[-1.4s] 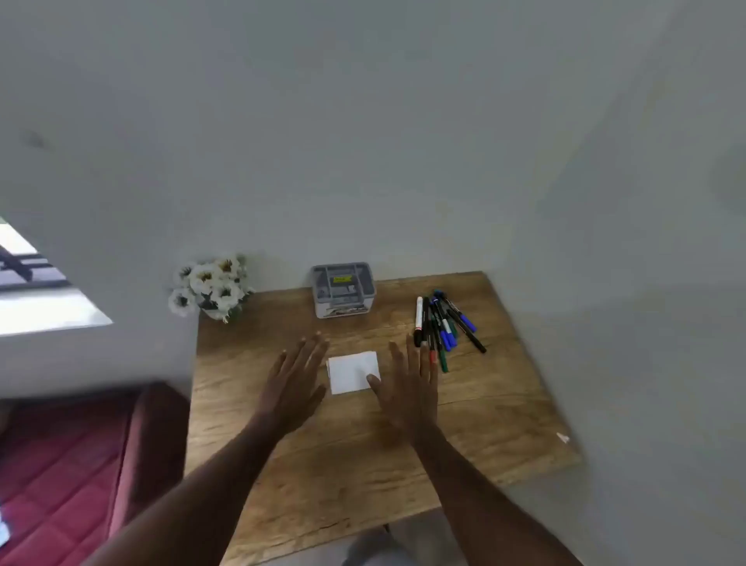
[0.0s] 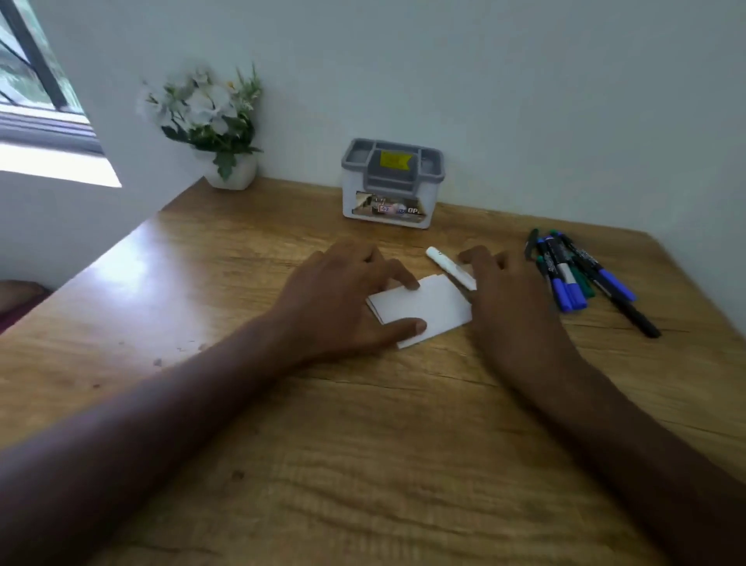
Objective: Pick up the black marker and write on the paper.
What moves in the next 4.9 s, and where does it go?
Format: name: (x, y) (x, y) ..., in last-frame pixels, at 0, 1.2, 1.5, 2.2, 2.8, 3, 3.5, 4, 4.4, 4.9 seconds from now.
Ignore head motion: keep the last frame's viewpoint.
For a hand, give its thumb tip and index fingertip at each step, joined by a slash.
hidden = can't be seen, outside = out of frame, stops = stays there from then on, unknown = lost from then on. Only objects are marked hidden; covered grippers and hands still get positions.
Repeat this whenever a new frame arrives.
white-barreled black marker: (455, 270) (453, 250) (449, 252) (442, 264) (425, 289) (430, 288) (433, 289) (434, 286) (442, 285) (447, 282)
folded white paper: (422, 309) (414, 335) stops
left hand: (423, 325)/(416, 280) (413, 269)/(429, 262) (413, 266)/(432, 246) (406, 340)/(420, 278) (404, 339)/(421, 271) (406, 340)/(423, 272) (405, 342)/(422, 277) stops
right hand: (477, 298)/(463, 250) (420, 253)/(407, 256) (423, 248)/(402, 258) (415, 297)/(413, 285) (396, 307)/(400, 298) (401, 302)/(405, 294) (405, 303)/(406, 298) (403, 300)/(408, 295) (410, 297)/(412, 296) (414, 293)/(421, 291)

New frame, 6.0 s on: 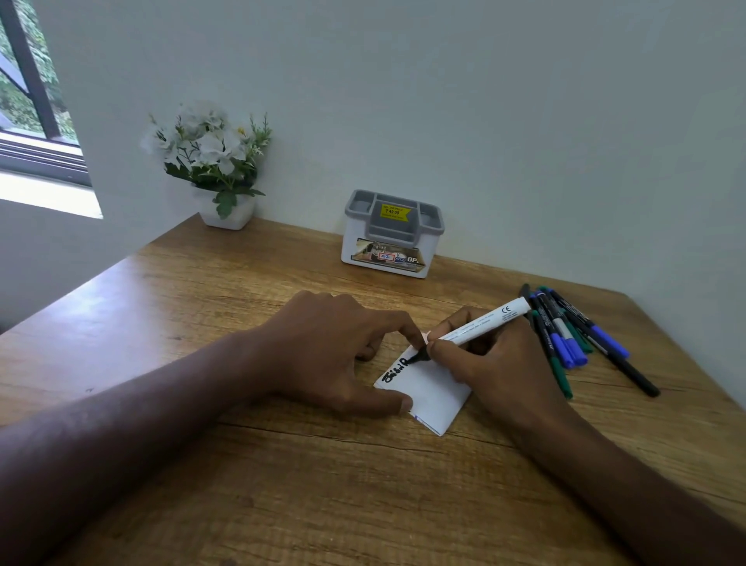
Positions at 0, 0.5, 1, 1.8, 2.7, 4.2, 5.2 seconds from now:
white-barreled black marker: (470, 331) (471, 329) (493, 316) (479, 322) (478, 321) (487, 318) (526, 293)
left hand: (418, 396)/(430, 328) (418, 396)/(430, 328) (416, 397)/(428, 331) (415, 397)/(414, 339) (414, 398)/(415, 339) (413, 398)/(419, 337) (379, 310)/(400, 307)
right hand: (426, 340)/(434, 343) (427, 336)/(433, 337) (445, 319)/(456, 317) (434, 331)/(445, 332) (438, 329)/(445, 325) (447, 325)/(457, 317) (485, 289)/(498, 283)

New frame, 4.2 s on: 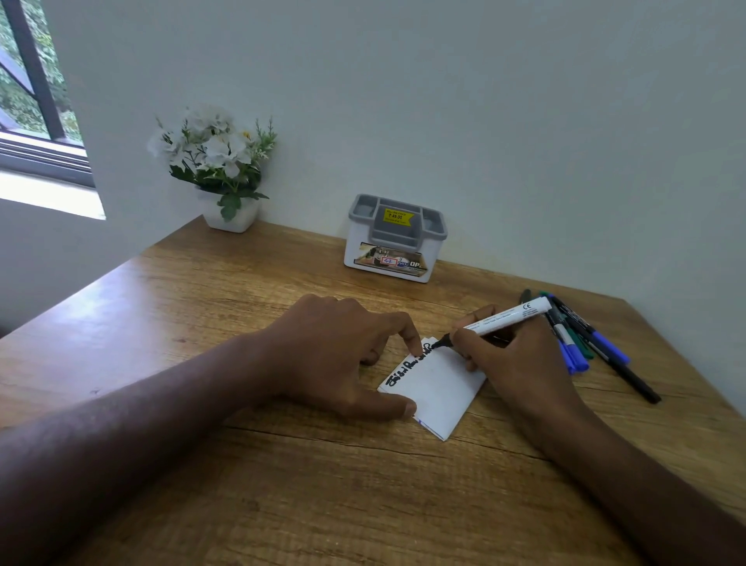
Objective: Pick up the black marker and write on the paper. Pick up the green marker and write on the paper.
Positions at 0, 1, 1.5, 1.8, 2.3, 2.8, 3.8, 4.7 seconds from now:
white-barreled black marker: (492, 323) (530, 300) (501, 300) (482, 303) (458, 306) (466, 296) (407, 179) (424, 198)
black marker cap: hidden hidden (380, 312) (384, 307) (392, 311) (405, 318) hidden hidden
folded white paper: (432, 389) (439, 386) (439, 386) (439, 386) (439, 386) (439, 386) (439, 386) (451, 391)
slim black marker with green end: hidden hidden hidden hidden hidden hidden (570, 306) (517, 311)
left hand: (419, 402)/(423, 342) (385, 315)/(405, 312) (393, 327)/(407, 285) (397, 325)/(412, 296) (401, 324)/(416, 304) (423, 328)/(433, 338) (410, 202)/(390, 200) (438, 386)/(455, 368)
right hand: (451, 330)/(461, 322) (489, 295)/(502, 288) (499, 299)/(493, 290) (484, 302)/(482, 292) (459, 310)/(459, 299) (459, 298)/(452, 293) (460, 309)/(453, 298) (519, 317)/(514, 314)

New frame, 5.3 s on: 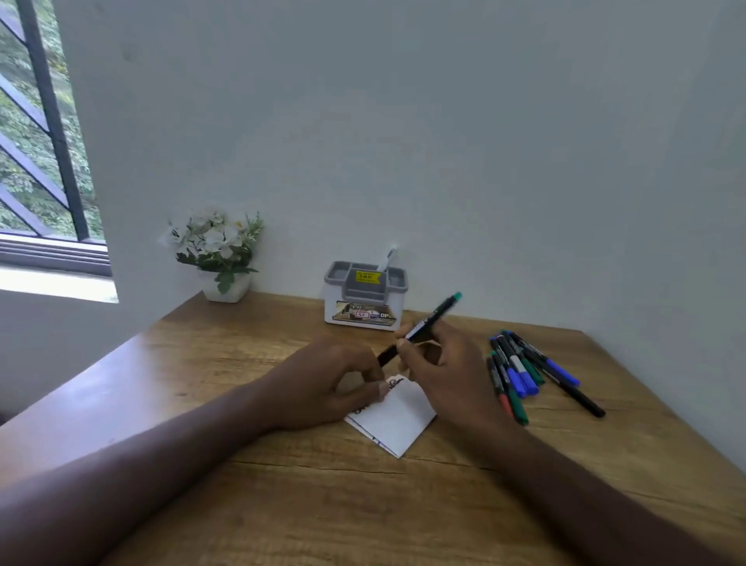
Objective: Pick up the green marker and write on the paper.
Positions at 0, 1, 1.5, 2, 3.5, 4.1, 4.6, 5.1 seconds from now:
folded white paper: (394, 417) (393, 420) (393, 420) (393, 420) (381, 428) stops
slim black marker with green end: (420, 329) (411, 337) (416, 344) (425, 353) (404, 384) (412, 382) stops
right hand: (400, 336)/(397, 329) (389, 346)/(384, 339) (391, 346)/(377, 350) (408, 370)/(405, 369) (377, 416)/(375, 414) (385, 406)/(383, 407) stops

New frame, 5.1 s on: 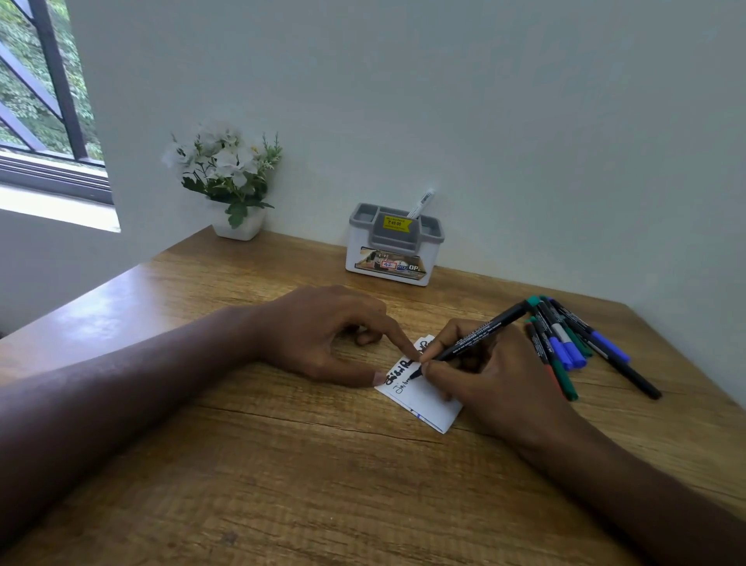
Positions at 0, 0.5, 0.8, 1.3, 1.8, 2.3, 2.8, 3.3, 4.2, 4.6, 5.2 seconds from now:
slim black marker with green end: (473, 338) (481, 333) (478, 336) (478, 335) (481, 332) (483, 332) (492, 330) stops
right hand: (421, 364)/(424, 364) (429, 355)/(432, 355) (427, 360)/(430, 359) (427, 355)/(431, 359) (431, 353)/(434, 354) (434, 350)/(438, 355) (446, 344)/(443, 345) (442, 346)/(441, 350) (444, 341)/(443, 343) stops

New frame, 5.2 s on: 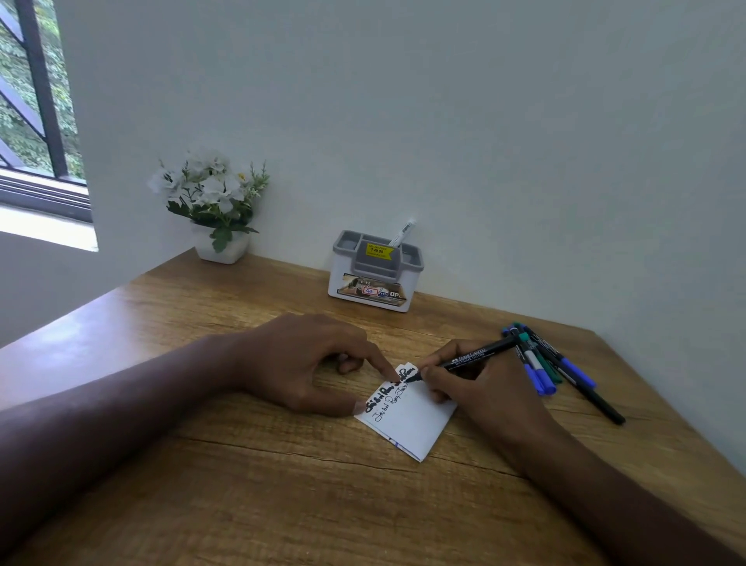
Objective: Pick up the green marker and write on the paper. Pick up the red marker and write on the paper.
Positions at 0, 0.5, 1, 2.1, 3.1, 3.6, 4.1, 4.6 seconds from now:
slim black marker with green end: (467, 358) (469, 358) (472, 357) (498, 345) (426, 355) (446, 341) (350, 219) (349, 220)
slim black pen cap: hidden hidden hidden (364, 330) (368, 346) (402, 338) (356, 259) hidden
left hand: (366, 400)/(400, 366) (365, 399)/(399, 367) (365, 400)/(399, 368) (356, 336)/(385, 332) (379, 355)/(404, 338) (406, 345)/(414, 333) (359, 245)/(351, 221) (362, 224)/(343, 230)
right hand: (425, 367)/(423, 368) (424, 363)/(422, 365) (430, 363)/(429, 364) (469, 341)/(457, 332) (424, 356)/(417, 345) (419, 340)/(430, 320) (529, 376)/(514, 375) (531, 351)/(520, 324)

